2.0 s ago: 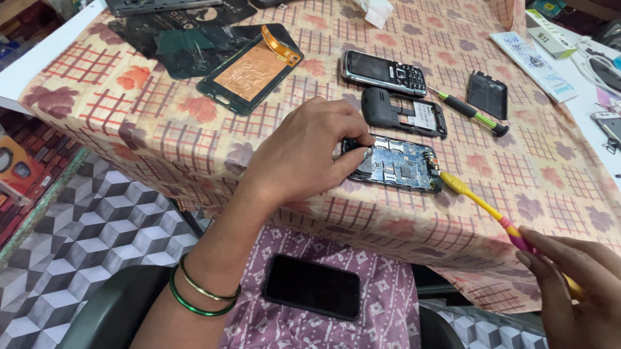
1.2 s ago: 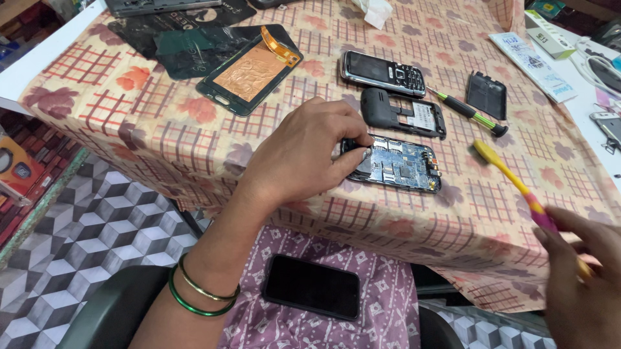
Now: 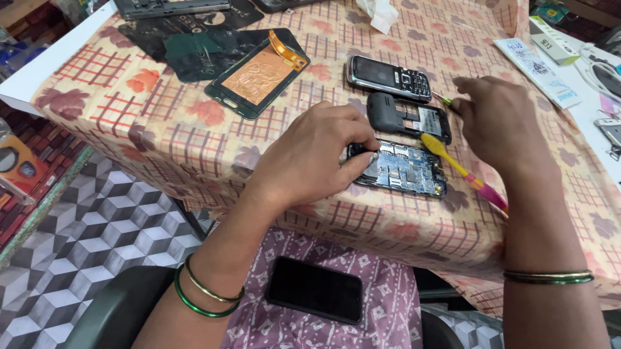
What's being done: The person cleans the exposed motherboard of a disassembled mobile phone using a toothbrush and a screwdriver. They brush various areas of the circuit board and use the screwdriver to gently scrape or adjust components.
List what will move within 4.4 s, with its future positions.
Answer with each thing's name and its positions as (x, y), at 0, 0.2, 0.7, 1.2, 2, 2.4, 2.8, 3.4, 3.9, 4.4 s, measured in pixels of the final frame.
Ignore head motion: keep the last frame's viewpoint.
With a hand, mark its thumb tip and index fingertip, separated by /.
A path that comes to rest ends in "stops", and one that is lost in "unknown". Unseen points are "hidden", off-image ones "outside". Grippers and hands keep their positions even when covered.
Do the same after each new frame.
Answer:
green and black screwdriver: (447, 102) (452, 107) (464, 123) (478, 142) (484, 148) (563, 178) (561, 184) (535, 153) (544, 144) (531, 139)
left hand: (369, 159)/(368, 149) (368, 158)/(368, 148) (370, 158)/(368, 148) (369, 158)/(368, 150) (369, 159)/(369, 150) (368, 153)/(367, 149) (450, 173)/(439, 156) (466, 153)/(444, 158) (448, 159)/(436, 152) (393, 186)/(376, 137)
right hand: (460, 100)/(457, 86) (453, 111)/(451, 100) (538, 133)/(532, 132) (481, 146)/(481, 135) (486, 150)/(487, 146) (462, 158)/(465, 161) (458, 165)/(466, 166) (488, 170)/(503, 168) (498, 152)/(493, 148) (499, 152)/(515, 129)

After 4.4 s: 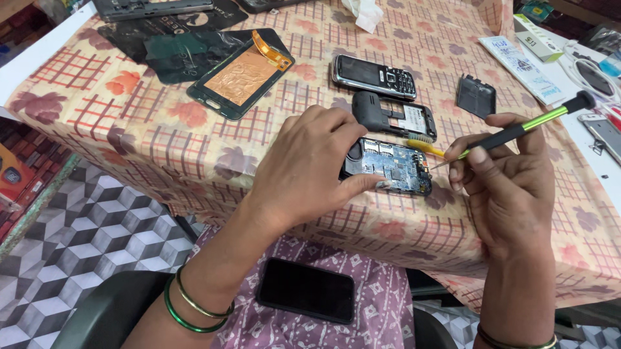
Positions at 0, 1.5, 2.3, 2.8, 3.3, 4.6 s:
green and black screwdriver: (509, 134) (497, 145) (490, 157) (495, 151) (482, 128) (500, 139)
left hand: (376, 183)/(359, 135) (367, 192)/(356, 138) (366, 191)/(355, 137) (517, 167)/(494, 140) (483, 139)/(482, 121) (508, 149)/(504, 132)
right hand: (479, 147)/(494, 123) (466, 156)/(459, 145) (443, 175)/(467, 163) (451, 166)/(467, 149) (468, 159)/(461, 156) (465, 165)/(470, 151)

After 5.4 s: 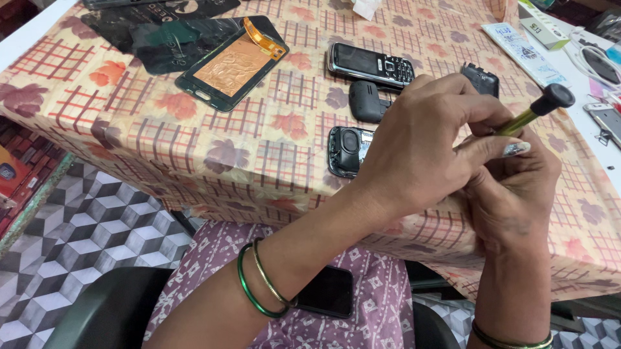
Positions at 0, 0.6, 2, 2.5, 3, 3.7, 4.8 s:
green and black screwdriver: (505, 130) (493, 126) (493, 137) (494, 135) (487, 137) (496, 122) (498, 122)
left hand: (510, 146)/(507, 118) (506, 135)/(497, 114) (468, 126)/(477, 112) (374, 154)/(361, 125) (401, 143)/(392, 114) (501, 132)/(493, 118) (500, 131)/(514, 102)
right hand: (464, 154)/(474, 134) (469, 149)/(464, 139) (461, 157)/(468, 145) (454, 149)/(456, 153) (434, 169)/(458, 169) (461, 157)/(454, 159) (478, 155)/(465, 156)

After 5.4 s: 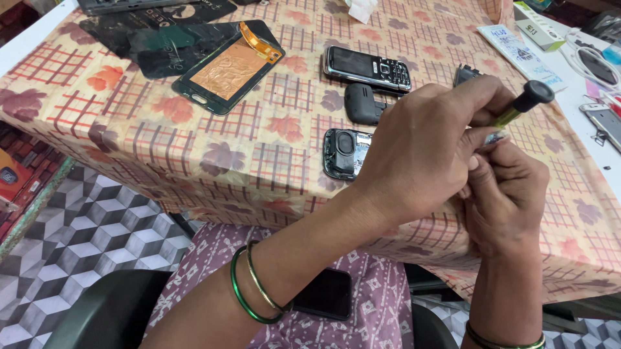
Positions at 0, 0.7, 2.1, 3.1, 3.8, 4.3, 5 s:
green and black screwdriver: (499, 122) (505, 123) (457, 127) (443, 153) (439, 167) stops
left hand: (501, 127)/(504, 107) (498, 132)/(504, 115) (346, 154)/(341, 131) stops
right hand: (471, 155)/(460, 159) (472, 154)/(463, 151) (428, 136)/(419, 145) (412, 149)/(419, 150) (409, 160)/(417, 160) (411, 159)/(421, 158) (413, 158)/(421, 157)

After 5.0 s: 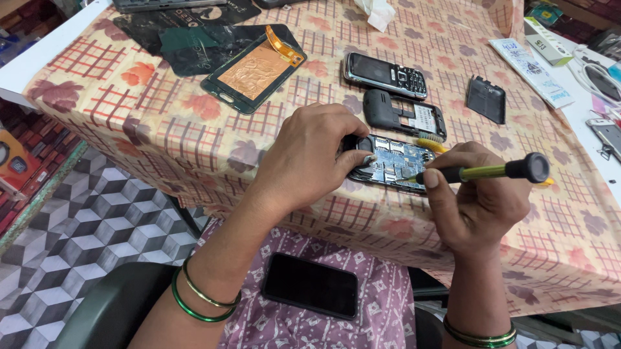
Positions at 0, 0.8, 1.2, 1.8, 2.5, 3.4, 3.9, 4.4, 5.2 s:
green and black screwdriver: (459, 174) (449, 165) (449, 163) (451, 154) (468, 156) (477, 180) (479, 180) (474, 186) (461, 205)
right hand: (432, 163)/(440, 163) (419, 152)/(427, 152) (419, 151)/(426, 150) (421, 144)/(427, 143) (445, 141)/(449, 152) (450, 158)/(449, 168) (453, 155)/(452, 166) (447, 162)/(447, 169) (433, 171)/(437, 177)

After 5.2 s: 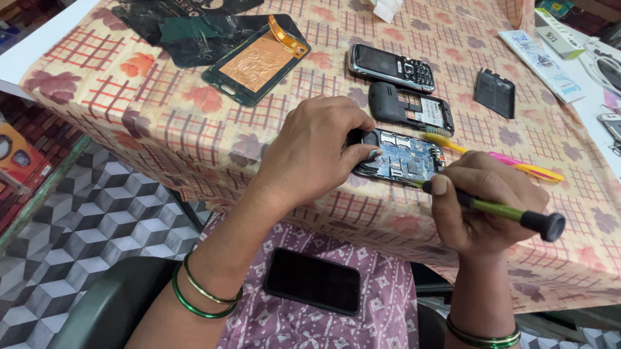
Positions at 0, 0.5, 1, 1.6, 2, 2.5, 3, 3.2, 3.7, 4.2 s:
green and black screwdriver: (470, 201) (466, 209) (474, 196) (481, 193) (480, 179) (476, 176) (474, 177) (475, 178) (478, 162) (491, 169)
right hand: (441, 166)/(445, 172) (443, 168)/(447, 175) (445, 158)/(454, 169) (453, 160)/(458, 170) (450, 150)/(458, 160) (445, 148)/(450, 158) (445, 149)/(451, 156) (447, 150)/(451, 156) (446, 141)/(450, 149) (457, 141)/(457, 147)

